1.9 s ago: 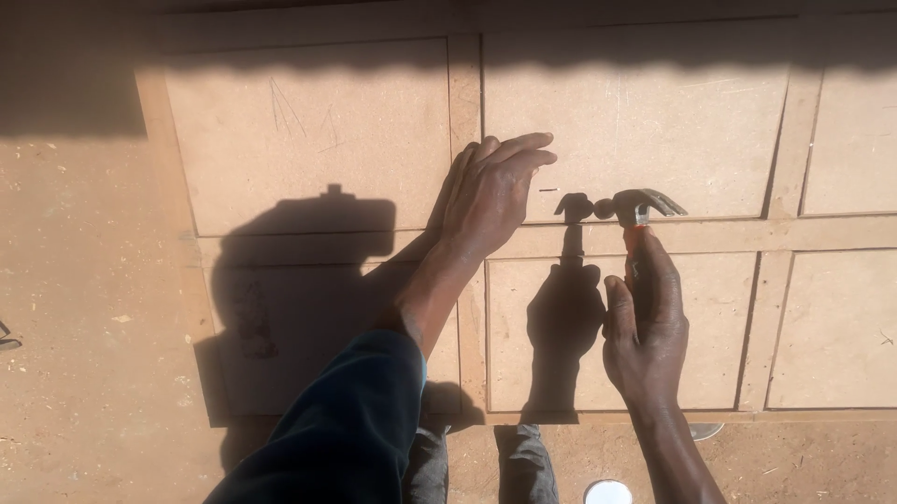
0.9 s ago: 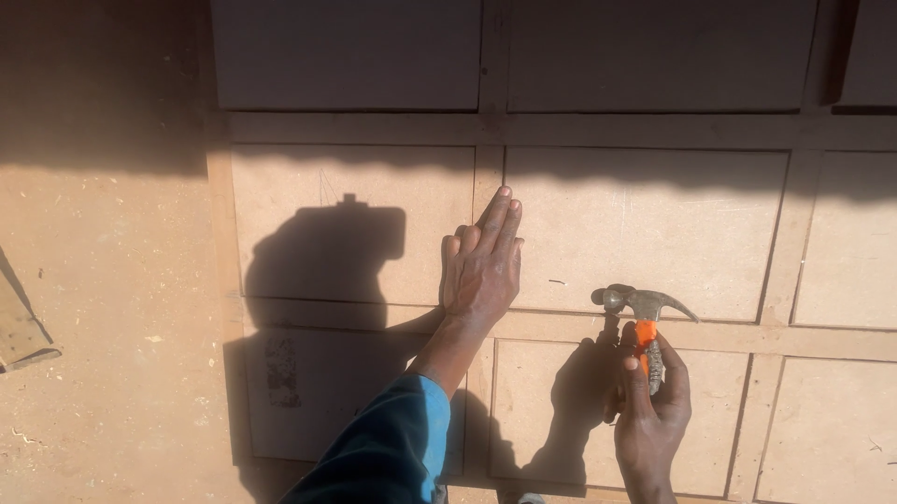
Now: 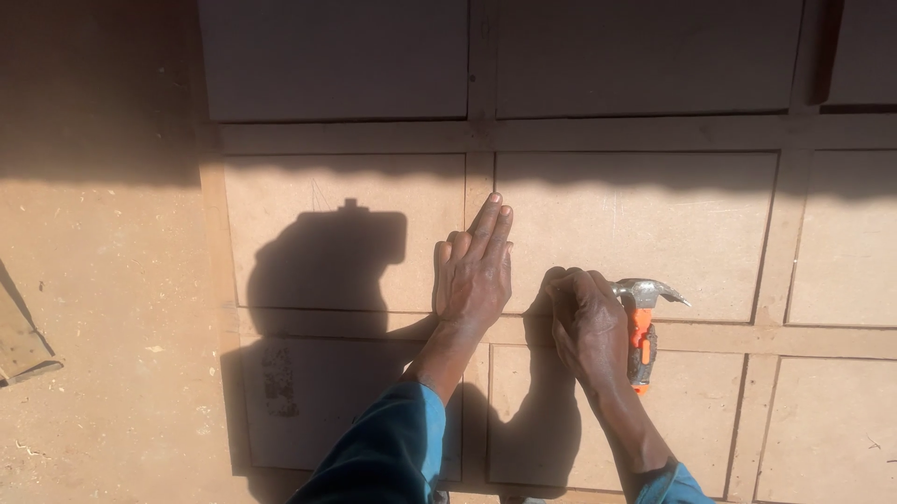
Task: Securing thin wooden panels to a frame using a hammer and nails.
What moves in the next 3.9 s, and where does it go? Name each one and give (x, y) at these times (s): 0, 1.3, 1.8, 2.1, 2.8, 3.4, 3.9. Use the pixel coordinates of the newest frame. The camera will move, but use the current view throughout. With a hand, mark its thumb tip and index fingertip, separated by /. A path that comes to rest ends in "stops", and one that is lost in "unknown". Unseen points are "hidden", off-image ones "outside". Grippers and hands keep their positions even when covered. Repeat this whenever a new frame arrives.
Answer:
left hand: (506, 247)/(506, 210) (505, 245)/(505, 206) (498, 241)/(506, 207) (503, 246)/(505, 210) (506, 244)/(507, 209) (502, 244)/(505, 210) (522, 233)/(522, 218)
right hand: (555, 297)/(552, 294) (550, 289)/(551, 291) (604, 311)/(597, 307) (584, 322)/(583, 319) (549, 284)/(554, 287) (725, 322)/(717, 324) (715, 361)/(718, 348)

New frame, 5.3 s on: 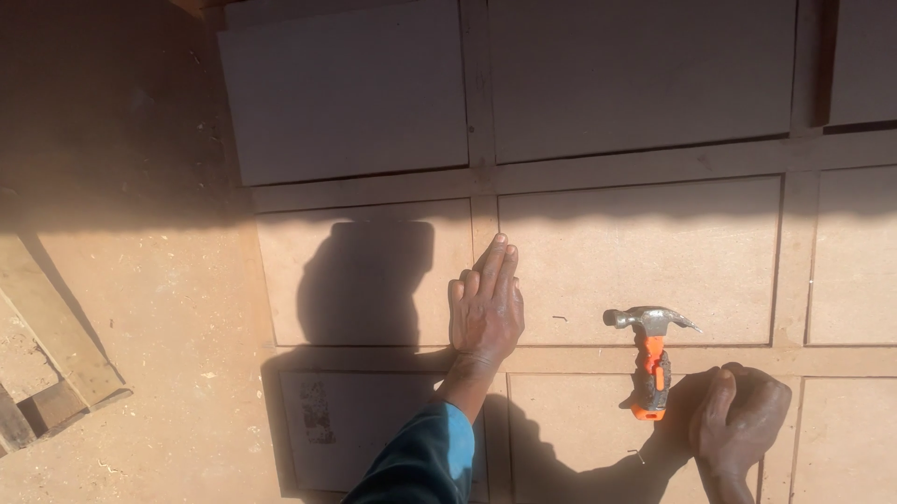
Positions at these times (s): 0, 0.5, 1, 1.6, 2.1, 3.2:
claw hammer with orange and black handle: (653, 351) (667, 356) (612, 442) (605, 356) (637, 376) (587, 367)
left hand: (511, 281)/(512, 249) (516, 283)/(513, 250) (532, 280)/(515, 242) (530, 280)/(512, 247) (535, 281)/(515, 243) (526, 286)/(515, 248)
right hand: (724, 374)/(734, 416) (642, 375)/(666, 368) (592, 471)/(602, 489) (596, 408)/(606, 363) (594, 422)/(603, 377) (581, 412)/(588, 376)

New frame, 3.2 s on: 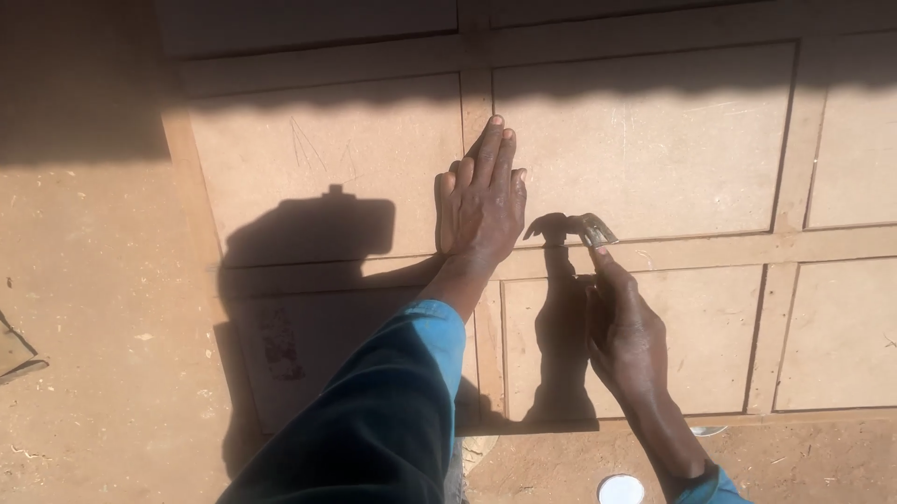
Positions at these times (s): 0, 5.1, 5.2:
claw hammer with orange and black handle: (597, 251) outside outside
left hand: (523, 175)/(508, 134) outside outside
right hand: (593, 299)/(603, 256) outside outside

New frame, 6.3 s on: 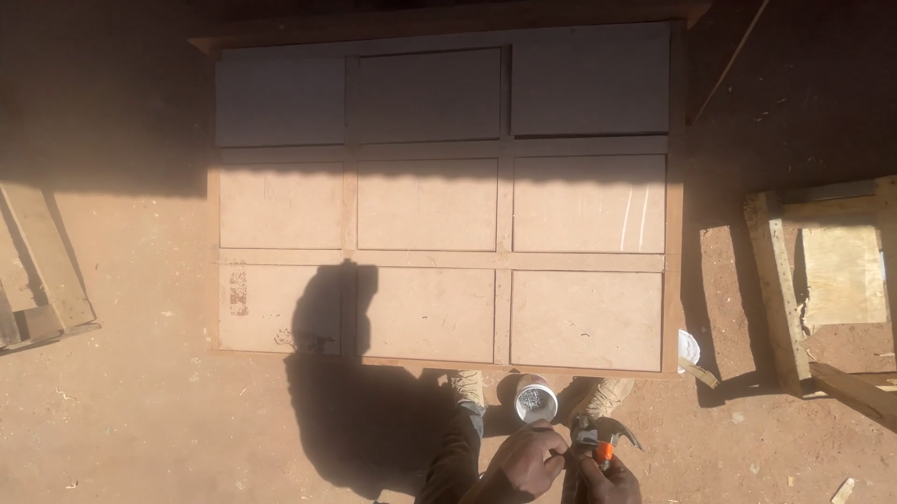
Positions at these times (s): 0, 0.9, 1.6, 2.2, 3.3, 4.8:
claw hammer with orange and black handle: (604, 451) (651, 347) (652, 347) (697, 255) (685, 251) (640, 327)
left hand: (560, 462)/(564, 461) (620, 249)/(624, 248) (637, 226)/(648, 235) (638, 224)/(649, 232) (646, 222)/(648, 233) (571, 253)/(574, 257)
right hand: (581, 458)/(581, 453) (653, 349)/(651, 359) (650, 343)/(649, 351) (688, 278)/(710, 256) (680, 270)/(696, 247) (639, 166)/(660, 148)

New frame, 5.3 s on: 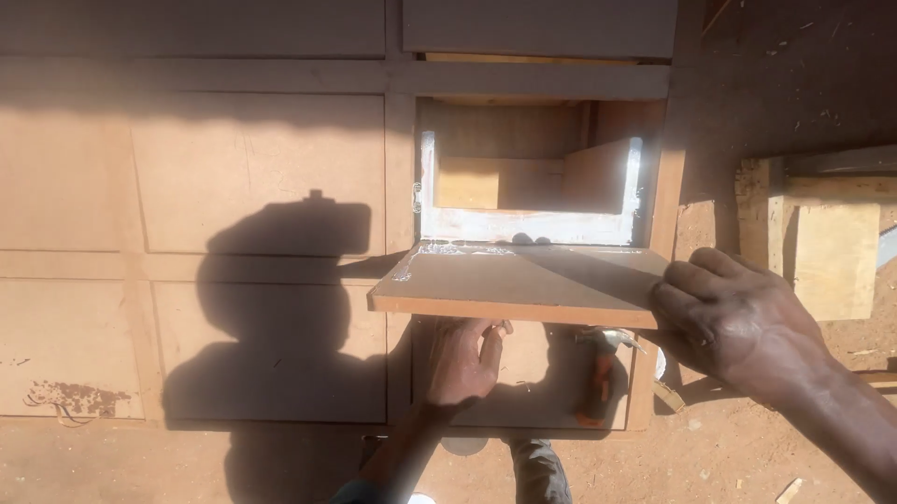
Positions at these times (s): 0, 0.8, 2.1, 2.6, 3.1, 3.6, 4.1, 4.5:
wooden drawer with white-streaked front panel: (521, 277) (534, 174) (530, 164) (526, 163) (521, 167) (527, 169) (527, 162) (519, 171)
left hand: (492, 326)/(505, 331) (408, 254)/(419, 250) (383, 200)/(397, 187) (392, 225)/(392, 189) (389, 229)/(394, 194) (372, 187)/(394, 197) (431, 170)/(420, 184) (420, 141)/(415, 174)
right hand: (655, 303)/(666, 290) (626, 143)/(672, 97) (641, 176)/(654, 159) (624, 214)/(641, 199) (626, 242)/(630, 219) (684, 246)/(664, 261) (693, 246)/(663, 257) (695, 249)/(664, 257)

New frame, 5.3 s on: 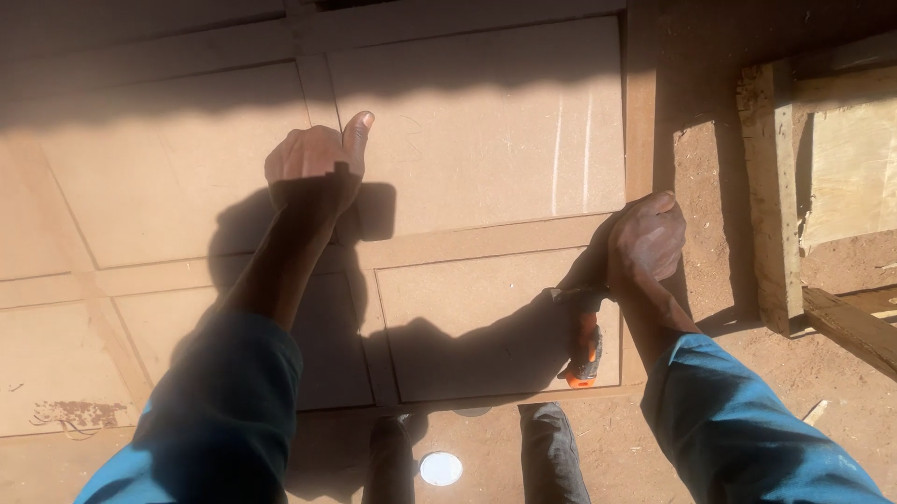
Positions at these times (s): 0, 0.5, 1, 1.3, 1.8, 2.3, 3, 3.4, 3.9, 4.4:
handful of nails: hidden hidden (314, 248) (323, 245) (343, 239) (404, 186) (484, 117) (521, 192) (558, 244) (599, 251)
left hand: (356, 109)/(341, 172) (339, 225)/(343, 229) (302, 253)/(309, 246) (319, 257)/(317, 259) (327, 226)/(342, 236) (481, 139)/(480, 159) (485, 141)/(494, 112) (529, 204)/(540, 166) (552, 257)/(575, 219) (601, 262)/(591, 248)
right hand: (671, 197)/(655, 203) (672, 195)/(655, 198) (666, 198)/(654, 199) (667, 198)/(651, 201) (660, 197)/(642, 213) (673, 191)/(644, 205) (672, 189)/(641, 205) (663, 196)/(646, 203) (590, 238)/(591, 240) (615, 244)/(611, 244)

